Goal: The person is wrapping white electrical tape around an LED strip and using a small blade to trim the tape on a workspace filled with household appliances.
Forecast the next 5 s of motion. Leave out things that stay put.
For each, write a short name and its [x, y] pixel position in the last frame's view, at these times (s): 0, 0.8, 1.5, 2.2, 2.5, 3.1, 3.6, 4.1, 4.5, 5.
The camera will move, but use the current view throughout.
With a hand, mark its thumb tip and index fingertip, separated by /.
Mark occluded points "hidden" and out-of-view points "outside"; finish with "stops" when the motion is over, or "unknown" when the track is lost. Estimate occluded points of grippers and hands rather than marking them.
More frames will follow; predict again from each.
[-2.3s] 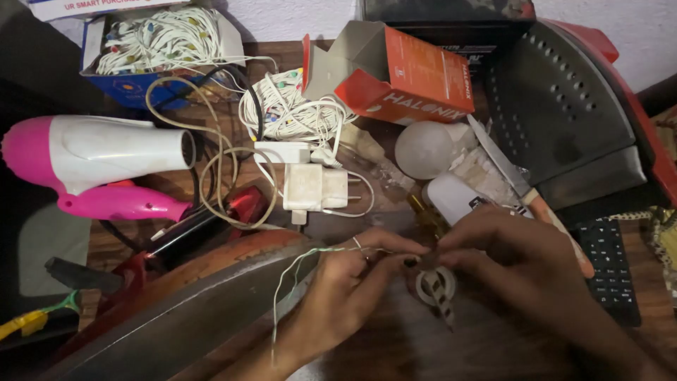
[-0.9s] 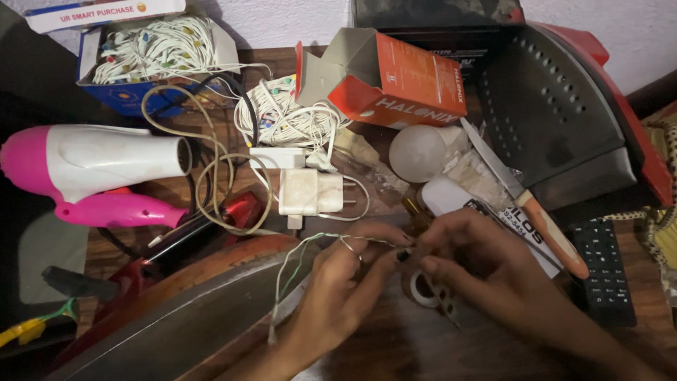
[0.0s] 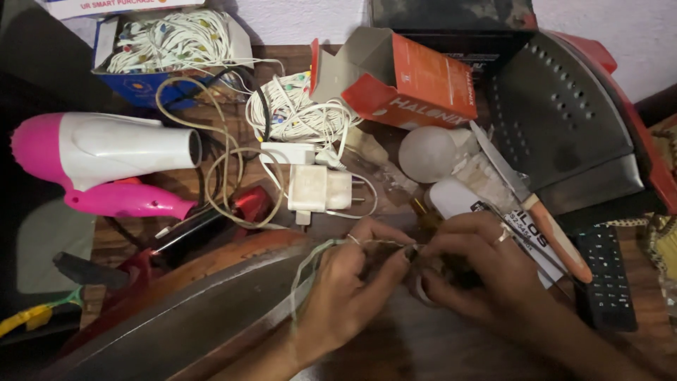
LED strip with thin twisted wires: [436, 270] [422, 259] [428, 275] [448, 287] [452, 292] [458, 285] [442, 274] [426, 258] [461, 286] [464, 277]
left hand: [400, 259]/[403, 246] [403, 262]/[398, 246] [415, 277]/[416, 257] [404, 268]/[418, 257] [409, 270]/[414, 251] [404, 267]/[411, 252] [408, 267]/[414, 253] [406, 265]/[408, 250] [406, 264]/[408, 249] [405, 262]/[403, 245]
right hand: [428, 280]/[434, 246] [427, 269]/[433, 233] [442, 268]/[440, 248] [439, 261]/[438, 246] [440, 266]/[436, 247] [445, 261]/[436, 255] [419, 291]/[439, 268] [437, 272]/[437, 254] [441, 264]/[430, 261] [459, 231]/[429, 248]

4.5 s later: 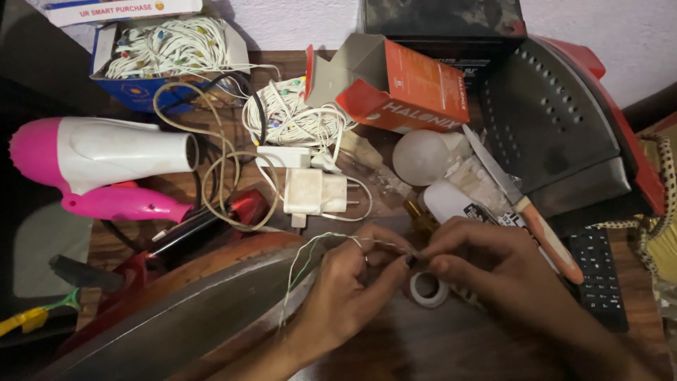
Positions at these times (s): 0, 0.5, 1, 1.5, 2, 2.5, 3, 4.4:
LED strip with thin twisted wires: [457, 288] [460, 279] [418, 243] [417, 244] [420, 245] [417, 246] [466, 267] [397, 353]
left hand: [403, 266]/[405, 252] [402, 264]/[400, 248] [399, 255]/[397, 244] [398, 259]/[401, 245] [394, 254]/[396, 243] [401, 256]/[403, 240] [401, 249]/[404, 235] [338, 331]/[342, 324]
right hand: [437, 266]/[427, 263] [455, 234]/[426, 251] [426, 260]/[430, 230] [429, 259]/[428, 234] [435, 261]/[432, 212] [428, 247]/[433, 237] [657, 202]/[616, 180] [451, 321]/[422, 289]

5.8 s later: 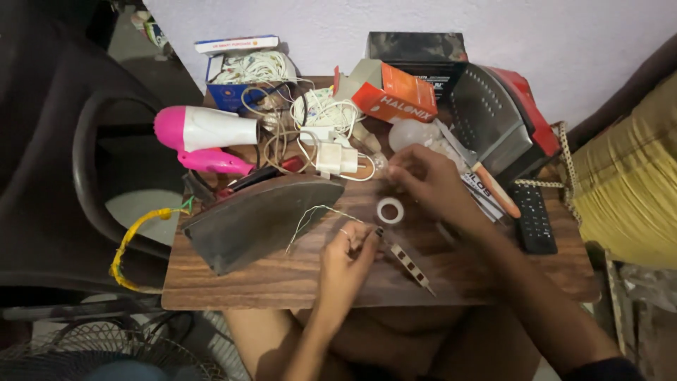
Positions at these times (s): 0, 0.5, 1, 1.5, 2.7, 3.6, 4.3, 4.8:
LED strip with thin twisted wires: [408, 265] [399, 180] [410, 161] [405, 166] [418, 189] stops
small white and red tape roll: [389, 211] [389, 211] [389, 211] [389, 211] [424, 254] [405, 268] [392, 234] [478, 219]
left hand: [374, 237]/[377, 232] [383, 141]/[379, 135] [394, 133]/[399, 121] [390, 141]/[392, 126] [425, 275]/[438, 234] [423, 285]/[426, 250] [403, 236]/[396, 218] [397, 176]/[402, 169]
right hand: [391, 174]/[393, 168] [414, 134]/[412, 125] [419, 126]/[417, 118] [397, 221]/[408, 200] [480, 251]/[475, 248] [474, 226]/[475, 222] [471, 220]/[469, 197] [527, 198]/[502, 180]

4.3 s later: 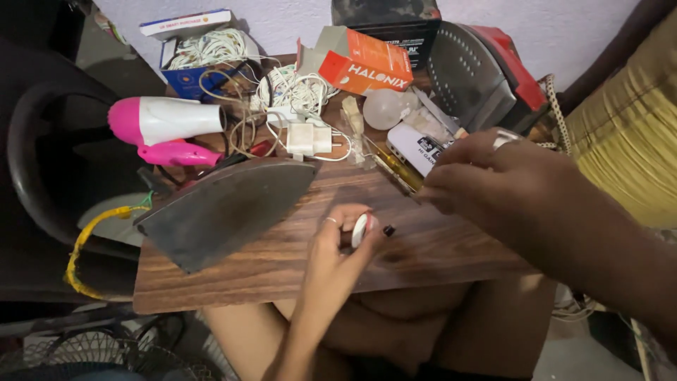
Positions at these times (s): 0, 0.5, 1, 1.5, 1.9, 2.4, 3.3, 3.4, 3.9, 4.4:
LED strip with thin twisted wires: [389, 175] [389, 175] [394, 176] [401, 180] [412, 190] [403, 200] [401, 145] [397, 149] [403, 152] [394, 134]
small white and red tape roll: [363, 230] [440, 200] [440, 205] [421, 203] [419, 218] [373, 237] [375, 259] [376, 261] [377, 273] hidden
left hand: [377, 230]/[368, 211] [368, 163]/[373, 155] [370, 159]/[381, 152] [408, 153]/[401, 150] [448, 209]/[451, 160] [374, 197]/[376, 179] [346, 195]/[352, 178] [359, 188]/[367, 175] [378, 176]/[384, 167] [368, 171]/[375, 171]
right hand: [442, 209]/[438, 182] [505, 177]/[474, 158] [523, 174]/[499, 155] [517, 184]/[490, 166] [487, 184]/[464, 161] [435, 163]/[435, 154] [454, 156]/[434, 135] [454, 158]/[430, 138] [427, 172]/[418, 148] [406, 160]/[418, 140]

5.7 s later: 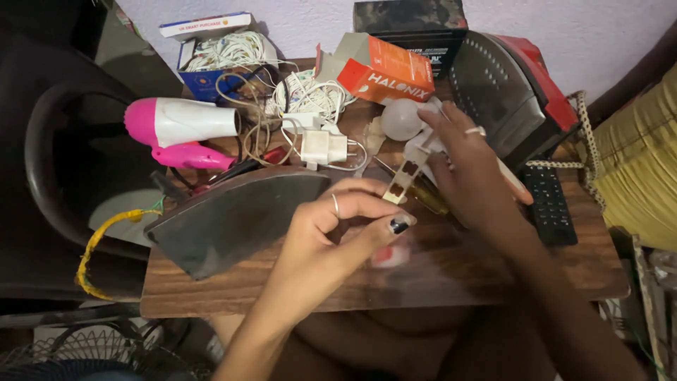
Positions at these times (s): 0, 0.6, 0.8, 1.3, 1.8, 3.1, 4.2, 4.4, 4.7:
LED strip with thin twisted wires: [406, 175] [377, 161] [367, 163] [370, 159] [365, 166] [372, 189] [380, 215] [388, 218] [378, 268]
small white and red tape roll: [387, 254] [355, 263] [345, 266] [366, 245] [454, 258] [454, 243] hidden hidden [489, 324]
left hand: [393, 230]/[402, 222] [374, 222]/[384, 211] [362, 222]/[369, 212] [367, 220]/[374, 207] [360, 231]/[357, 179] [384, 243]/[389, 225] [406, 285]/[411, 245] [412, 293]/[417, 251] [432, 322]/[438, 290]
right hand: [428, 154]/[420, 117] [407, 109]/[406, 97] [381, 137]/[381, 120] [383, 226]/[373, 212] [446, 222]/[439, 219] [416, 256]/[429, 254] [447, 275]/[439, 248] [448, 282]/[447, 262] [446, 309]/[439, 274]

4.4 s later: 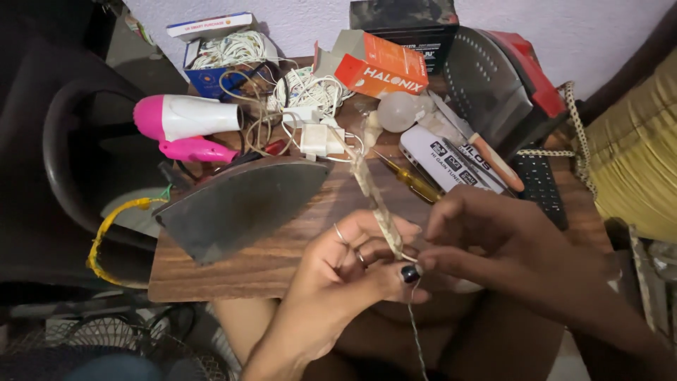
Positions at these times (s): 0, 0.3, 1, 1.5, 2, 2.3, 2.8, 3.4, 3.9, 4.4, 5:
LED strip with thin twisted wires: [376, 203] [367, 252] [323, 224] [315, 208] [325, 211] [335, 215] [342, 211] [334, 233] [351, 208] [352, 197] [354, 203]
small white and red tape roll: hidden [473, 304] hidden hidden hidden [393, 248] [392, 255] [422, 231] [437, 178] [427, 183] [427, 186]
knife with orange wooden handle: [473, 139] [473, 139] [473, 139] [473, 139] [473, 139] [487, 141] [433, 213] [428, 218] [445, 189] [434, 198] [437, 207]
left hand: [397, 271]/[402, 233] [416, 299]/[422, 268] [388, 238]/[380, 226] [372, 219]/[364, 209] [382, 223]/[377, 212] [389, 226]/[383, 214] [396, 224]/[390, 217] [368, 247]/[365, 236] [371, 233]/[355, 219] [406, 200]/[398, 197] [415, 232]/[423, 218]
right hand: [434, 264]/[433, 246] [432, 290]/[426, 258] [402, 246]/[402, 230] [377, 238]/[379, 210] [501, 169]/[508, 155] [499, 165]/[508, 148] [462, 227]/[455, 209] [419, 256]/[425, 225] [436, 203]/[445, 185] [436, 216]/[442, 194] [435, 217]/[444, 194]

